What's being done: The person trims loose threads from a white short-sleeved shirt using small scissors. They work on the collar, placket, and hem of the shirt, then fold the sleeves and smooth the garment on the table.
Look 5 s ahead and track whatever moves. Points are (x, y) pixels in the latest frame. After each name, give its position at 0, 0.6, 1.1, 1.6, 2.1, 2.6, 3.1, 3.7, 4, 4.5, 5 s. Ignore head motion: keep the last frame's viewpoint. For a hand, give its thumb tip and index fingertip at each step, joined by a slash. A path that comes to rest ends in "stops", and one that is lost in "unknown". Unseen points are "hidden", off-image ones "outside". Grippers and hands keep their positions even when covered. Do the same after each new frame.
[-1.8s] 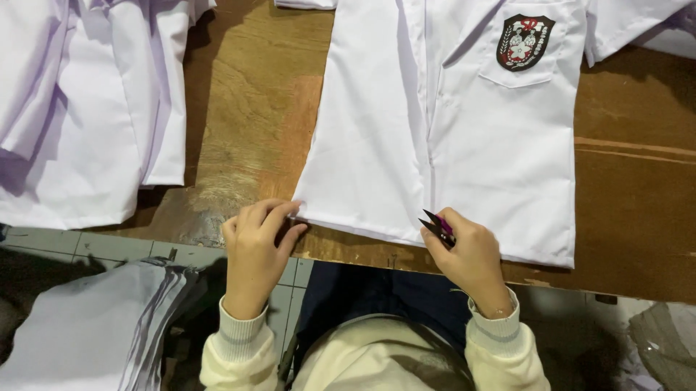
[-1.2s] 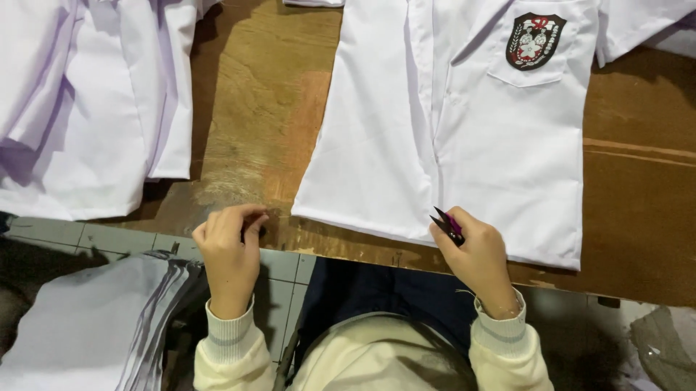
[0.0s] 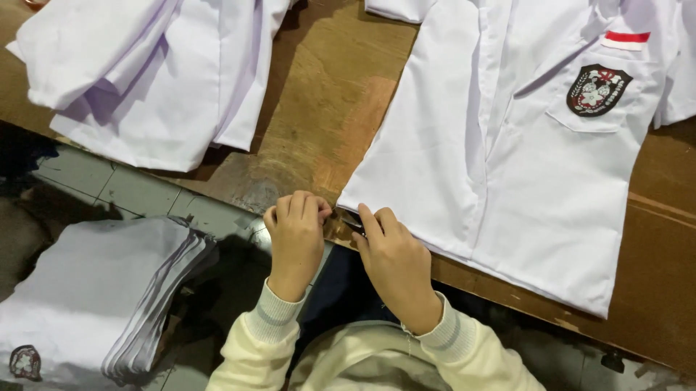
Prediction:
black and purple thread snips: (356, 223) (343, 211) (340, 210) (341, 211) (340, 211) (355, 216) (396, 198) (469, 188) (499, 195) (502, 192) (508, 193)
left hand: (331, 207)/(320, 215) (327, 204)/(319, 214) (323, 202)/(319, 213) (331, 204)/(322, 213) (326, 204)/(321, 214) (319, 203)/(316, 215) (342, 140)/(335, 146) outside outside outside outside
right hand: (354, 233)/(362, 209) (347, 222)/(344, 198) (345, 217)/(341, 200) (346, 219)/(343, 202) (346, 218)/(344, 204) (345, 223)/(345, 198) (383, 195)/(384, 174) (473, 193)/(475, 172) (503, 198)/(504, 180) (508, 196)/(508, 179) (515, 198)/(516, 181)

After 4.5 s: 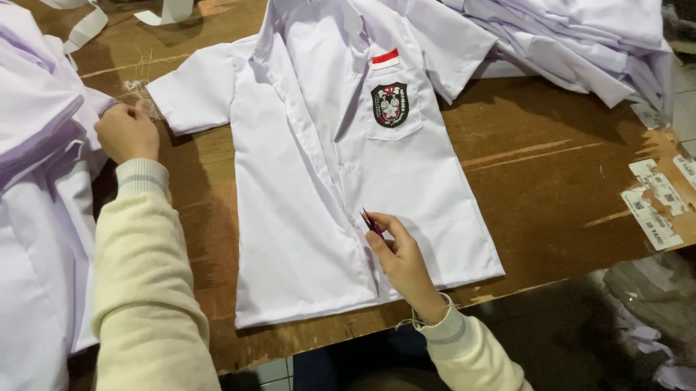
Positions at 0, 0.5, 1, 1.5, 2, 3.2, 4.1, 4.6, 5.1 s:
white short-sleeved shirt with crest: (341, 148) (341, 148) (341, 148) (341, 148) (343, 146) (348, 185) (347, 179) (347, 174) (349, 172)
black and purple thread snips: (372, 225) (376, 223) (384, 219) (486, 206) (519, 207) (531, 224) stops
left hand: (140, 102)/(139, 121) (152, 122)/(148, 119) (259, 184)/(254, 151) (356, 320)/(342, 265) (255, 301)/(253, 297) (243, 371)/(229, 340) (341, 110)/(339, 111) (342, 110)/(332, 92) (341, 123)/(338, 89)
right hand: (369, 234)/(366, 215) (376, 232)/(371, 215) (385, 228)/(377, 212) (473, 211)/(489, 193) (519, 207)/(536, 185) (538, 267)/(543, 258) (463, 84)/(489, 74) (500, 61)/(523, 56) (488, 62)/(516, 34)

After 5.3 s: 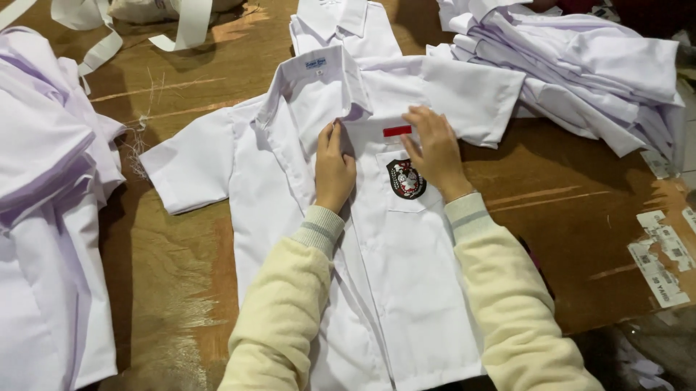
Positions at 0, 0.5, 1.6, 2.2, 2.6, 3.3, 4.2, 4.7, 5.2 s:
left hand: (345, 158)/(338, 122) (277, 112)/(280, 95) (178, 208)/(168, 199) (165, 195)/(146, 187) (166, 186)/(144, 183) (177, 151)/(182, 151) (153, 120)/(144, 121) (211, 133)/(197, 106) (220, 137)/(213, 133)
right hand: (402, 134)/(402, 117) (391, 146)/(393, 119) (341, 169)/(348, 160) (288, 131)/(292, 114) (321, 135)/(325, 123) (222, 177)/(219, 166) (286, 170)/(289, 160) (281, 172)/(285, 161) (281, 175)/(282, 160)

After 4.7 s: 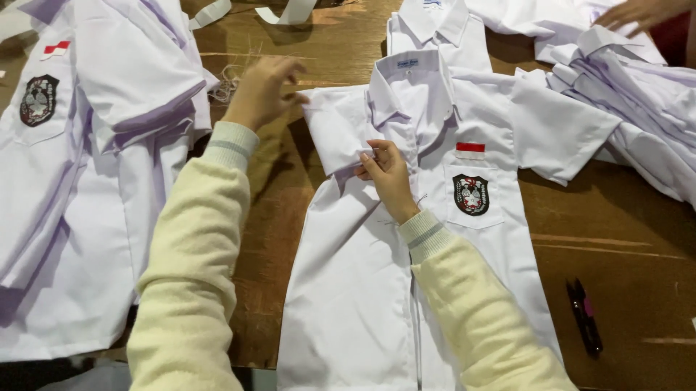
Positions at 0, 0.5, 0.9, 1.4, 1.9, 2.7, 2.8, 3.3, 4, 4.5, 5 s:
left hand: (309, 103)/(305, 76) (307, 110)/(304, 105) (237, 96)/(247, 62) (254, 107)/(255, 105) (225, 54)/(220, 36) (302, 72)/(291, 59) (334, 86)/(332, 108) (328, 137)/(322, 134) (314, 128)/(329, 127) (314, 129)/(327, 129) (312, 130)/(322, 133)
right hand: (363, 155)/(368, 145) (361, 159)/(365, 144) (367, 158)/(370, 147) (366, 158)/(370, 146) (360, 154)/(365, 146) (364, 155)/(369, 147) (364, 158)/(368, 149) (366, 150)/(353, 151) (366, 164)/(385, 116) (365, 161)/(382, 119) (369, 163)/(375, 127)

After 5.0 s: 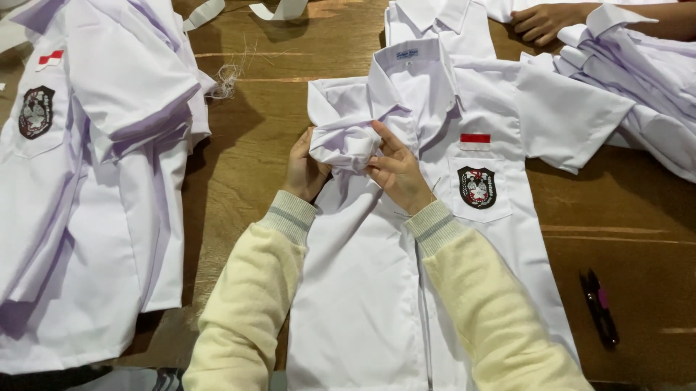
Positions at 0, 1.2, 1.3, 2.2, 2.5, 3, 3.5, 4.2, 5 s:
left hand: (310, 129)/(321, 132) (247, 122)/(230, 120) (228, 113)/(225, 118) (361, 184)/(355, 175) (412, 136)/(409, 117) (384, 118)/(389, 105) (355, 130)/(345, 97) (353, 130)/(351, 102) (354, 130)/(357, 107)
right hand: (370, 161)/(374, 123) (314, 155)/(319, 123) (324, 168)/(320, 159) (420, 357)/(439, 356) (410, 359)/(430, 358) (422, 370)/(427, 367) (512, 151)/(517, 138) (507, 107)/(511, 107) (508, 66)/(509, 67)

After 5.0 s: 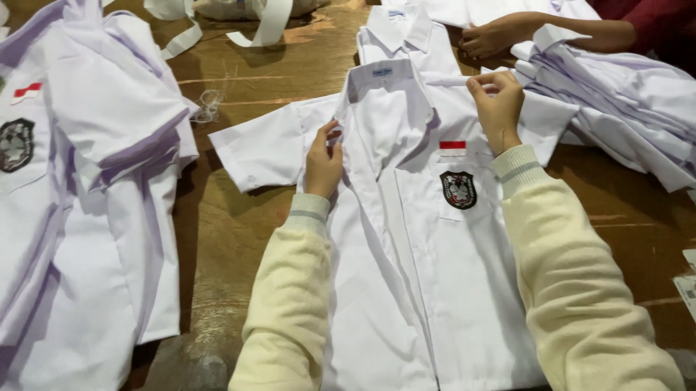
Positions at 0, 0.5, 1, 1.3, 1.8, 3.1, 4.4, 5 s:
white short-sleeved shirt with crest: (405, 215) (414, 212) (418, 206) (418, 205) (399, 210) stops
left hand: (337, 145)/(337, 123) (337, 146)/(337, 120) (310, 131)/(304, 117) (316, 137)/(311, 127) (323, 141)/(330, 126) (286, 104)/(294, 92) (416, 77)/(410, 78) (428, 97)/(426, 74)
right hand: (470, 79)/(471, 80) (282, 70)/(286, 67) (227, 86)/(228, 86) (242, 66)/(254, 67) (357, 183)/(347, 150) (421, 385)/(420, 349) unknown

